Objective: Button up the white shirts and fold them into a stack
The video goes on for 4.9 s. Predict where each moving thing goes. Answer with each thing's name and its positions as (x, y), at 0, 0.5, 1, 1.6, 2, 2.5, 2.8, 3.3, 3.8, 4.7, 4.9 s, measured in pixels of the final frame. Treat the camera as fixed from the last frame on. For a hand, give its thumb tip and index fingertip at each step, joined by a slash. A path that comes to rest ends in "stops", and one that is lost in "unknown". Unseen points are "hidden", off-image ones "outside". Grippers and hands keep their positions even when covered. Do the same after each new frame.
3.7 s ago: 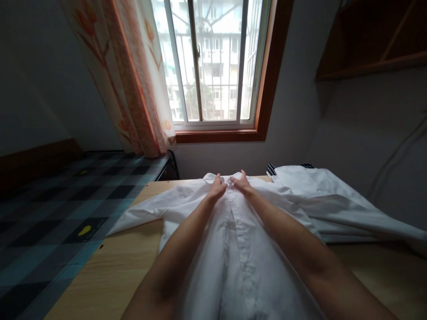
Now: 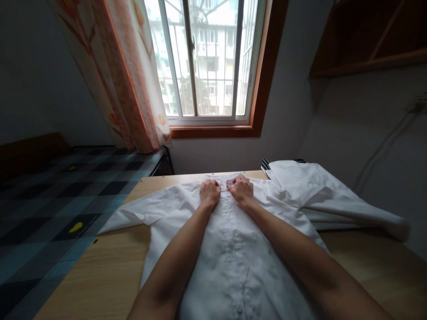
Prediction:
right hand: (230, 184)/(235, 183) (227, 184)/(228, 184) (226, 184)/(229, 182) (231, 178)/(228, 179) (228, 181)/(225, 180) (227, 183)/(224, 181) (229, 183)/(226, 183) (227, 184)/(226, 185) (227, 183)/(226, 184) (230, 194)/(233, 185) (235, 206)/(239, 192)

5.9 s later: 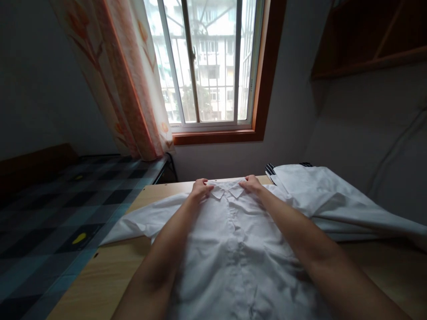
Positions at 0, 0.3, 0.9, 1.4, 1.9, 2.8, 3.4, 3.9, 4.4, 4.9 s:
white button-up shirt: (234, 247) (236, 238) (238, 257) (244, 265) (243, 264) (248, 261) stops
left hand: (214, 186)/(210, 183) (210, 181)/(208, 183) (226, 211)/(225, 200) (238, 224)/(231, 206) (232, 212)/(231, 211) (232, 211)/(231, 207) (233, 210)/(223, 206) (232, 208)/(225, 205) (233, 210)/(224, 205) (232, 212)/(226, 207)
right hand: (238, 182)/(241, 182) (244, 175)/(243, 177) (238, 215)/(238, 201) (240, 221)/(239, 207) (236, 211)/(238, 209) (237, 209)/(234, 207) (236, 206)/(234, 209) (233, 210)/(234, 211) stops

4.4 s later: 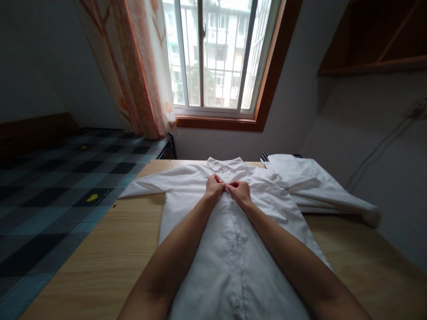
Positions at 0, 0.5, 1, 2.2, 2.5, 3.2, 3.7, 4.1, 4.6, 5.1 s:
left hand: (227, 185)/(220, 180) (226, 186)/(221, 182) (227, 187)/(222, 182) (229, 199)/(229, 197) (229, 213)/(232, 203) (226, 203)/(228, 206) stops
right hand: (227, 186)/(227, 186) (228, 186)/(229, 188) (229, 186)/(229, 189) (246, 194)/(248, 185) (232, 210)/(229, 198) (228, 199)/(233, 199) (235, 201)/(235, 202) (234, 200)/(232, 199) (233, 204)/(229, 200) (233, 203)/(230, 203)

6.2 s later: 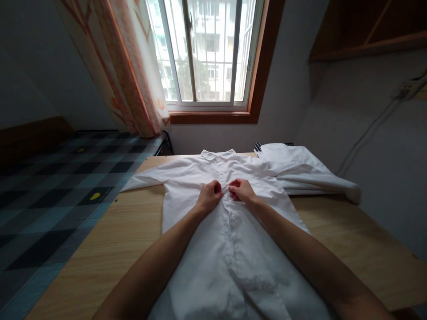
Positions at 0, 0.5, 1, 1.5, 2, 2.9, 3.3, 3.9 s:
white button-up shirt: (229, 215) (226, 215) (230, 201) (227, 201) (229, 204) stops
left hand: (221, 193)/(222, 193) (204, 196)/(199, 183) (211, 184)/(204, 174) (220, 200)/(219, 192) (228, 204)/(228, 204) stops
right hand: (229, 187)/(229, 186) (272, 171)/(272, 170) (271, 158)/(269, 156) (228, 203)/(227, 191) (230, 198)/(235, 197) (233, 199)/(234, 201) (233, 199)/(231, 199) (232, 202)/(228, 200)

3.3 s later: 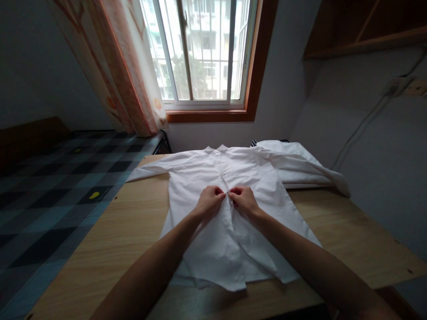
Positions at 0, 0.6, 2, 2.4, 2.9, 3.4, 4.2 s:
left hand: (223, 195)/(224, 199) (224, 197)/(223, 200) (221, 195)/(222, 193) (224, 194)/(224, 194) (223, 199)/(222, 195) (222, 198)/(223, 197) (225, 204)/(226, 193)
right hand: (229, 194)/(227, 194) (228, 197)/(224, 196) (226, 197)/(226, 200) (226, 194)/(228, 198) (227, 195)/(228, 198) (228, 195)/(228, 198) (235, 211)/(232, 200)

